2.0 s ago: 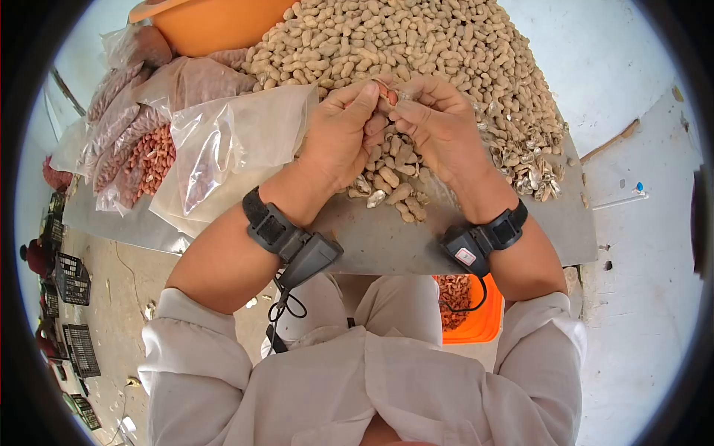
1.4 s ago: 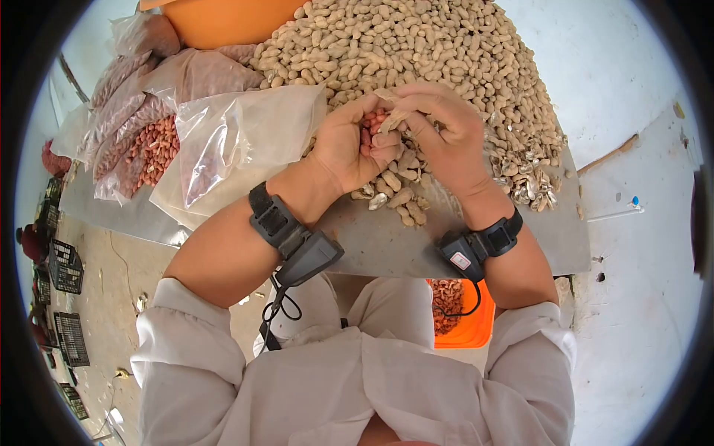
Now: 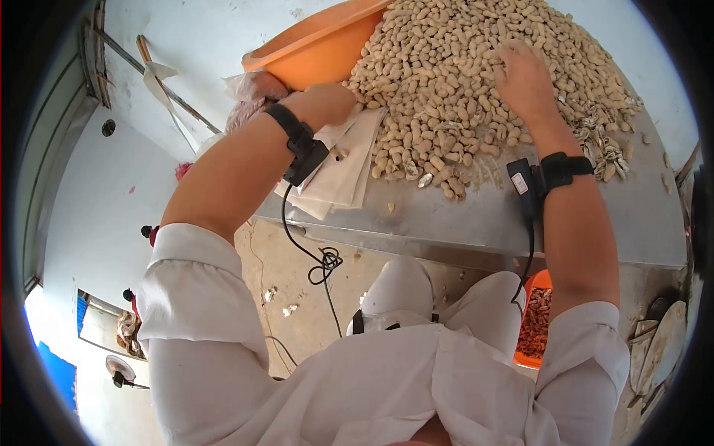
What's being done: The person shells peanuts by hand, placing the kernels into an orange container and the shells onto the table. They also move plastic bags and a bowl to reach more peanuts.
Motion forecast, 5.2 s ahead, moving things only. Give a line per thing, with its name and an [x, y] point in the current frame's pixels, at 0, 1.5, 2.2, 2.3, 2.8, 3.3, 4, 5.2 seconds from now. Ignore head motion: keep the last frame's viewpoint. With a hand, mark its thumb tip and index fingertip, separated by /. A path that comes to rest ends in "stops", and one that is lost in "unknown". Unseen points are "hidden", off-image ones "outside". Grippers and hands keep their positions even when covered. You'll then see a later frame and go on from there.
clear plastic bag: [338, 129] [299, 129] [316, 130] [323, 143] stops
left hand: [337, 114]/[338, 113] [275, 121]/[280, 120] [293, 135]/[304, 103] [291, 156]/[282, 115] [287, 181]/[282, 165] [362, 184]/[371, 156] [397, 145]/[405, 124] [380, 89]/[397, 87]
right hand: [503, 65]/[498, 54] [501, 71]/[499, 63] [498, 74]/[497, 64] [497, 73]/[497, 64] [492, 76]/[489, 68] [462, 108]/[460, 103] [440, 179]/[424, 178] [392, 151]/[383, 146]

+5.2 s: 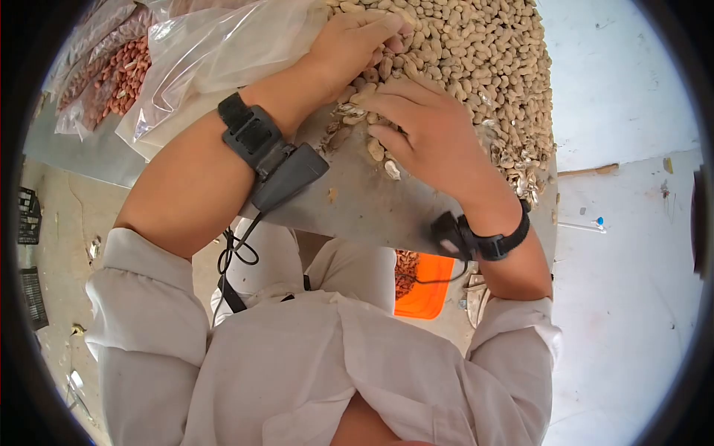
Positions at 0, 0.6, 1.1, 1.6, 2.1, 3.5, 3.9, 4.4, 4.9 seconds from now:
empty peanut shell piece: [393, 169] [392, 167] [399, 178] [509, 162] hidden hidden hidden hidden hidden
left hand: [401, 25]/[412, 33] [394, 19]/[403, 40] [403, 29]/[402, 46] [402, 35]/[403, 41] [403, 41]/[407, 37] [399, 44]/[405, 35] [383, 45]/[401, 25] [387, 43]/[400, 27] [393, 41]/[403, 28]
right hand: [382, 125]/[373, 111] [410, 179]/[391, 151] [404, 190]/[387, 168] [506, 168]/[502, 151] [460, 108]/[460, 101] [463, 86]/[455, 76] [423, 74]/[423, 66] [411, 80]/[404, 60] [498, 103]/[501, 92]

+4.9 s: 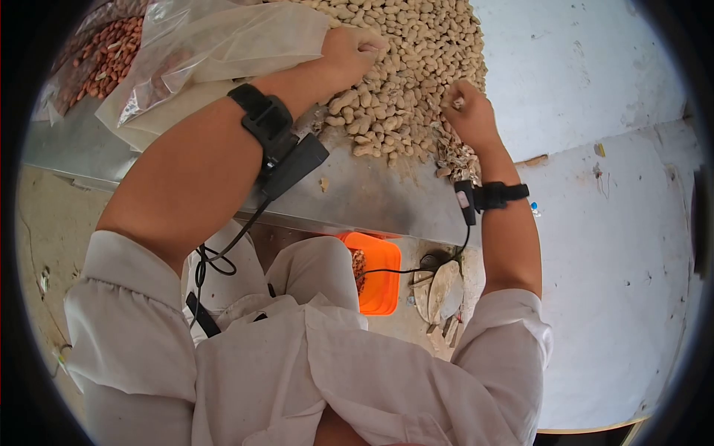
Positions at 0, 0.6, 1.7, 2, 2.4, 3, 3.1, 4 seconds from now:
right hand: [450, 107]/[453, 98] [420, 119]/[418, 114] [481, 149]/[478, 139] [435, 162]/[430, 154] [431, 161]/[424, 149] [476, 154]/[476, 145] [474, 151]/[475, 141] [429, 114]/[429, 110]

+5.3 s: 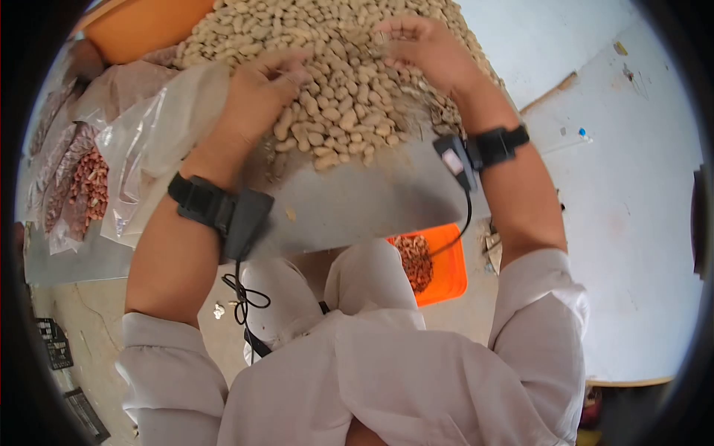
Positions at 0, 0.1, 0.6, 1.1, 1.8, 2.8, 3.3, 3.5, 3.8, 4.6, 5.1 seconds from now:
peanut pod: [379, 40] [370, 44] [333, 73] [337, 76] [334, 76] [328, 76] [331, 74] [331, 75] [335, 79] [437, 48] hidden
red peanut kernel: hidden hidden hidden hidden hidden hidden hidden hidden hidden [329, 63] [341, 79]
left hand: [301, 74]/[305, 58] [308, 77]/[313, 57] [336, 77]/[338, 78] [329, 70]/[338, 75] [322, 65]/[333, 66] [310, 71]/[326, 81] [314, 69]/[328, 73] [320, 73]/[332, 76] [322, 79]/[337, 82] [320, 64]/[333, 64] [332, 80]/[335, 74]
right hand: [389, 47]/[378, 34] [374, 47]/[362, 33] [341, 82]/[327, 70] [343, 82]/[332, 70] [350, 76]/[336, 60] [341, 83]/[329, 65] [341, 81]/[331, 63] [339, 81]/[330, 64] [348, 85]/[333, 72] [420, 43]/[424, 31] [350, 85]/[342, 71]

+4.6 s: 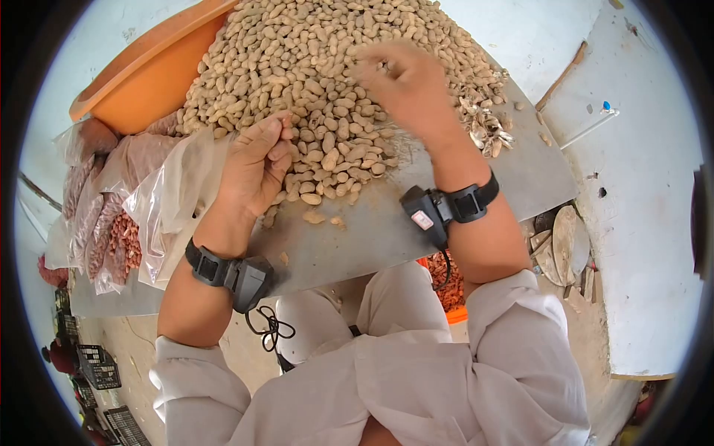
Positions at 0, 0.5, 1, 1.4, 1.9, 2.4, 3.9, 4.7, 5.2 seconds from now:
red peanut kernel: [286, 116] [299, 129] [302, 128] [302, 127] [302, 138] [303, 145] [296, 139] [298, 149] hidden
left hand: [276, 121]/[291, 115] [290, 132]/[295, 124] [294, 137]/[298, 127] [295, 137]/[298, 133] [298, 145]/[308, 149] [300, 160]/[306, 165] [300, 150]/[304, 163] [240, 118]/[292, 104] [254, 123]/[285, 97]
right hand: [362, 69]/[366, 54] [307, 134]/[298, 121] [312, 134]/[302, 124] [310, 133]/[303, 123] [310, 136]/[302, 131] [308, 147]/[303, 143] [301, 139]/[302, 145] [299, 155]/[289, 147] [363, 110]/[361, 104]

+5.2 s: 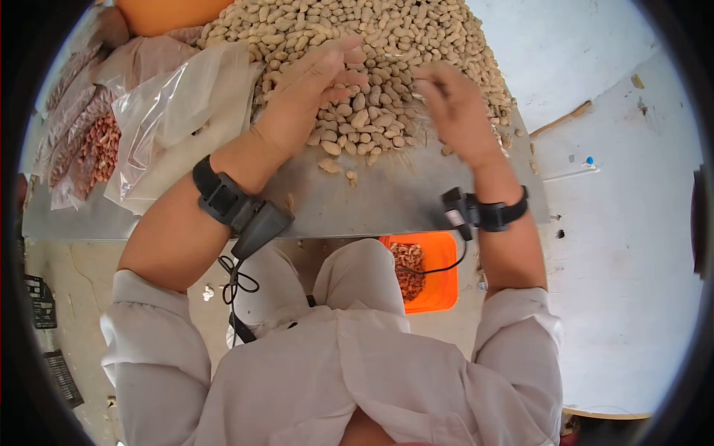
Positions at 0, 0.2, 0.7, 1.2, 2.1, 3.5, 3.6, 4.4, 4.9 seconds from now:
peanut pod: hidden hidden [356, 121] [352, 59] [349, 72] [360, 76] [360, 76] [351, 74] [350, 69]
left hand: [333, 50]/[357, 43] [321, 47]/[342, 44] [338, 75]/[343, 58] [339, 79]/[345, 67] [354, 74]/[361, 72] [344, 68]/[359, 86] [341, 67]/[360, 83] [346, 70]/[355, 82] [329, 63]/[350, 67]
right hand: [422, 84]/[420, 78] [497, 111]/[498, 106] [382, 132]/[363, 116] [367, 62]/[361, 54] [359, 81]/[358, 73] [359, 79]/[357, 66] [362, 77]/[361, 65] [353, 82]/[359, 82] [360, 76]/[361, 68]

